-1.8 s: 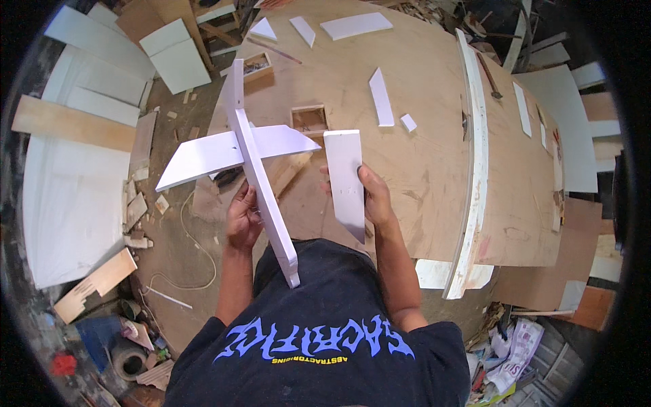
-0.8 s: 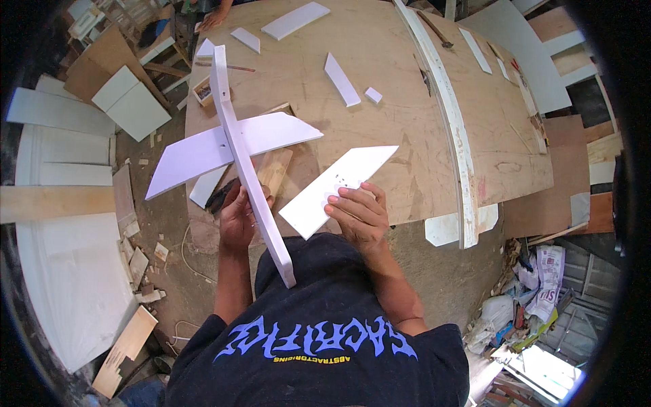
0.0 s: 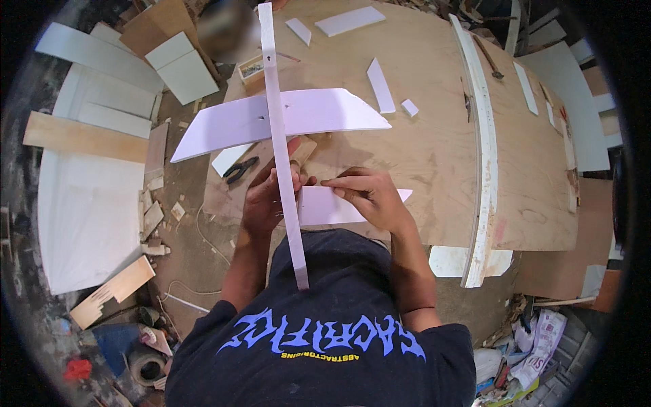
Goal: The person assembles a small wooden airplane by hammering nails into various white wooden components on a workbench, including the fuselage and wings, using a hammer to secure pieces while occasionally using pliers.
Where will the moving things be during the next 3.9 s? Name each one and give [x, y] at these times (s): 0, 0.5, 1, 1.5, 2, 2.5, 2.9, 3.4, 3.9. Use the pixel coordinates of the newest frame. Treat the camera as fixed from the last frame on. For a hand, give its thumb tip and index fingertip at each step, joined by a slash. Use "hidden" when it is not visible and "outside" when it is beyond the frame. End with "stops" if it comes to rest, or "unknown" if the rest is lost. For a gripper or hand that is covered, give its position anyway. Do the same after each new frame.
white wooden airplane fuselage with tail: [282, 158] [300, 178] [325, 177] [312, 175] stops
white wooden wing piece: [348, 205] [368, 212] [388, 206] [385, 210] [385, 207] [387, 206] [386, 207] [386, 207] [381, 214]
left hand: [272, 171]/[296, 144] [297, 202]/[314, 171] [324, 208]/[329, 172] [314, 221]/[326, 177] [311, 217]/[320, 177] [309, 216]/[321, 173] [315, 217]/[322, 173] [316, 218]/[325, 176] [314, 228]/[323, 180]
right hand: [340, 193]/[329, 183] [358, 205]/[346, 197] [371, 204]/[362, 197] [369, 206]/[361, 200] [374, 234]/[357, 200] [377, 230]/[360, 197] [376, 231]/[357, 199] [376, 232]/[358, 201] [368, 236]/[351, 206]

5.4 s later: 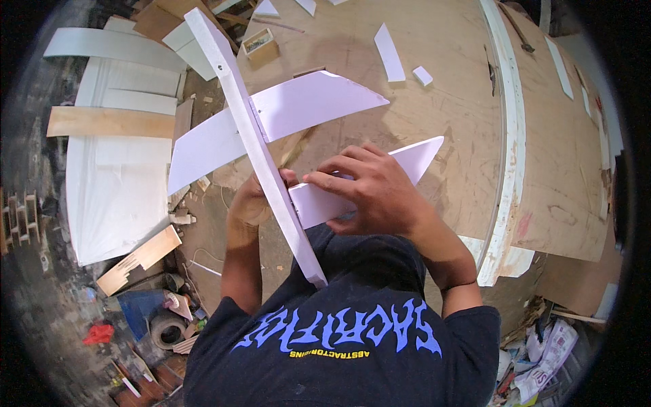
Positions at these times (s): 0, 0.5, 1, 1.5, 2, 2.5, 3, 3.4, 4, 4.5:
white wooden airplane fuselage with tail: [260, 158] [258, 160] [262, 158] [259, 159] [261, 157] [279, 153] [267, 149] [248, 148] [244, 165] [240, 226]
white wooden wing piece: [356, 187] [357, 188] [359, 188] [355, 189] [356, 190] [353, 184] [320, 178] [288, 175] [275, 179] [289, 235]
left hand: [268, 190]/[285, 171] [269, 197]/[278, 175] [271, 200]/[282, 175] [271, 199]/[275, 174] [282, 202]/[283, 181] [280, 199]/[299, 175] [256, 189]/[284, 163] [241, 179]/[266, 157] [234, 177]/[255, 166] [240, 245]/[254, 229]
right hand: [337, 212]/[309, 178] [340, 214]/[309, 182] [344, 213]/[313, 180] [342, 220]/[311, 183] [339, 225]/[310, 185] [335, 214]/[309, 175] [304, 210]/[281, 169] [276, 206]/[260, 163] [262, 206]/[249, 170] [269, 263]/[251, 237]

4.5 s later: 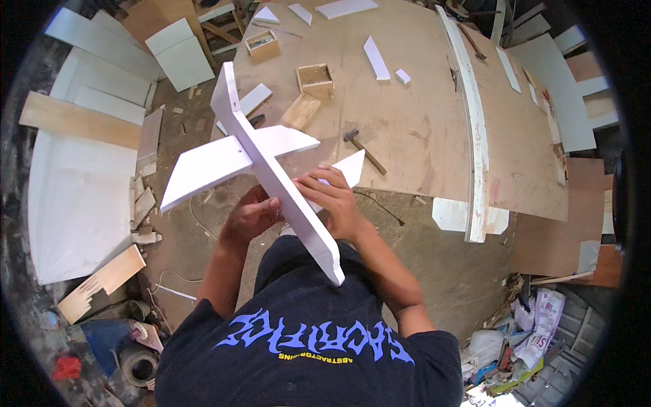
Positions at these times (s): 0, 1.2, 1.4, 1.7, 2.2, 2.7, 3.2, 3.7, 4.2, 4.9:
white wooden airplane fuselage with tail: [274, 179] [289, 218] [298, 193] [302, 187] [304, 185] [305, 184] [289, 201] [299, 160] [333, 133] [284, 138]
white wooden wing piece: [334, 178] [338, 241] [344, 237] [333, 237] [334, 204] [340, 213] [348, 225] [361, 188] [380, 137] [377, 130]
left hand: [274, 199]/[287, 183] [291, 224]/[295, 219] [308, 198]/[311, 197] [311, 191]/[314, 191] [317, 189]/[318, 190] [317, 188]/[317, 190] [293, 211]/[299, 203] [290, 184]/[306, 170] [332, 160]/[346, 140] [285, 145]/[300, 152]
right hand: [306, 218]/[294, 182] [347, 233]/[351, 224] [350, 236]/[356, 230] [337, 239]/[341, 233] [333, 211]/[338, 204] [331, 205]/[341, 194] [351, 229]/[356, 222] [362, 163]/[355, 160] [380, 158]/[368, 127] [361, 152]/[344, 129]

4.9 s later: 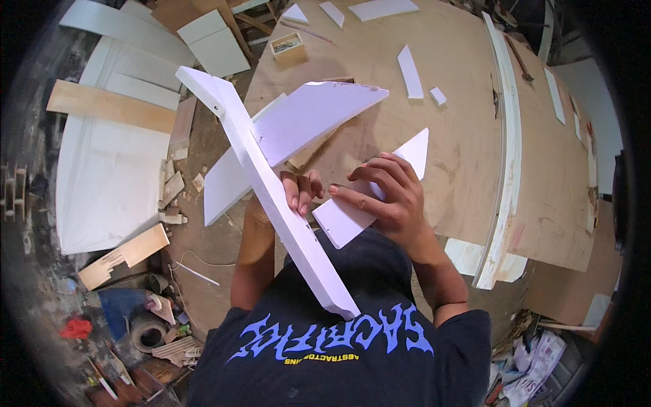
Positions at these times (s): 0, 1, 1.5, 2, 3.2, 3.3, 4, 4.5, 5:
white wooden airplane fuselage with tail: [272, 193] [299, 196] [302, 185] [290, 182] [281, 171] [280, 171] [277, 172] [278, 172] [283, 174]
white wooden wing piece: [368, 197] [386, 213] [390, 183] [412, 174] stops
ball-peen hammer with wooden handle: [378, 179] [378, 179] [378, 179] [378, 179] [326, 192] [327, 190] [332, 185] [342, 182] [344, 185]
left hand: [269, 204]/[288, 207] [292, 212]/[312, 211] [292, 193]/[305, 178] [293, 188]/[289, 174] [299, 166]/[295, 162] stops
right hand: [355, 209]/[336, 187] [373, 214]/[343, 199] [386, 184]/[377, 158] [392, 176]/[401, 155] [331, 205]/[326, 176] [331, 203]/[327, 174] [331, 199]/[329, 171] [342, 197]/[341, 169] [345, 196]/[343, 167]

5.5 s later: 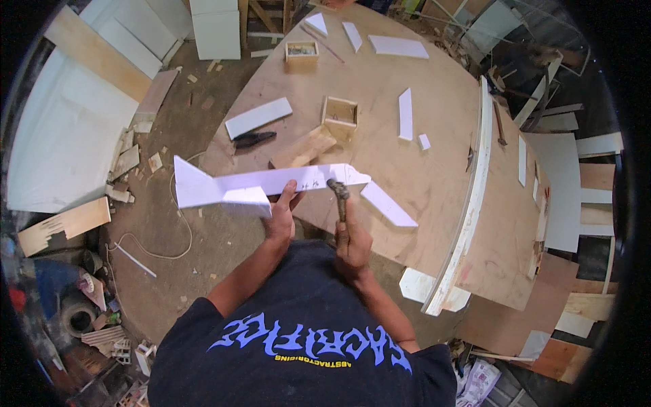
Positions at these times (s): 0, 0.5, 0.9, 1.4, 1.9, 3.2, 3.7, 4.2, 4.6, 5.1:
white wooden airplane fuselage with tail: [273, 182] [272, 182] [270, 184] [271, 180] [276, 177] [300, 170] [314, 189] [329, 192] [338, 197] [352, 204]
white wooden wing piece: [388, 205] [388, 205] [388, 205] [388, 205] [388, 205] [388, 205] [387, 202] [391, 215] [399, 220] [409, 224]
ball-peen hammer with wooden handle: [342, 209] [341, 206] [339, 207] [350, 201] [327, 201] [374, 220] [391, 209] stops
left hand: [293, 178]/[285, 172] [292, 182]/[284, 176] [292, 180]/[284, 174] [291, 178]/[285, 172] [295, 180]/[290, 175] [296, 170]/[296, 167] [308, 193]/[311, 178] [331, 209]/[341, 179] [342, 227]/[350, 208] [355, 232]/[359, 215]
right hand: [338, 222]/[344, 195] [336, 221]/[341, 193] [335, 220]/[339, 193] [340, 218]/[347, 192] [324, 221]/[326, 191] [360, 223]/[359, 210] [371, 207]/[383, 186] [385, 240]/[377, 205] [392, 242]/[383, 213] [402, 245]/[396, 222]

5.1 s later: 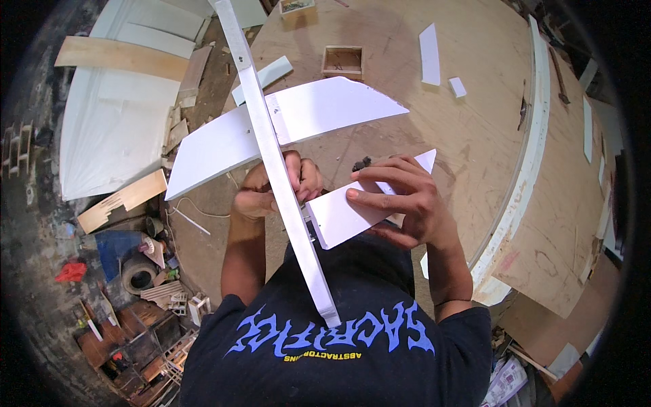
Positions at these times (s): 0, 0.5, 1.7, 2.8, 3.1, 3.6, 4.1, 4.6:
white wooden airplane fuselage with tail: [278, 175] [282, 178] [306, 166] [317, 159] [294, 162] [294, 163] [296, 174] [291, 174]
white wooden wing piece: [366, 202] [371, 207] [410, 221] [397, 239] [390, 236] [399, 239] [393, 246] [392, 252]
left hand: [279, 208]/[290, 188] [280, 209]/[295, 190] [299, 192]/[317, 180] [282, 165]/[329, 179] [267, 143]/[314, 187] [276, 163]/[312, 187] [262, 152]/[309, 198] [260, 158]/[308, 204]
right hand: [373, 228]/[352, 197] [377, 228]/[352, 199] [396, 235]/[378, 206] [383, 275]/[387, 199] [383, 256]/[383, 189] [375, 249]/[362, 191] [378, 252]/[355, 202] [372, 254]/[352, 205]

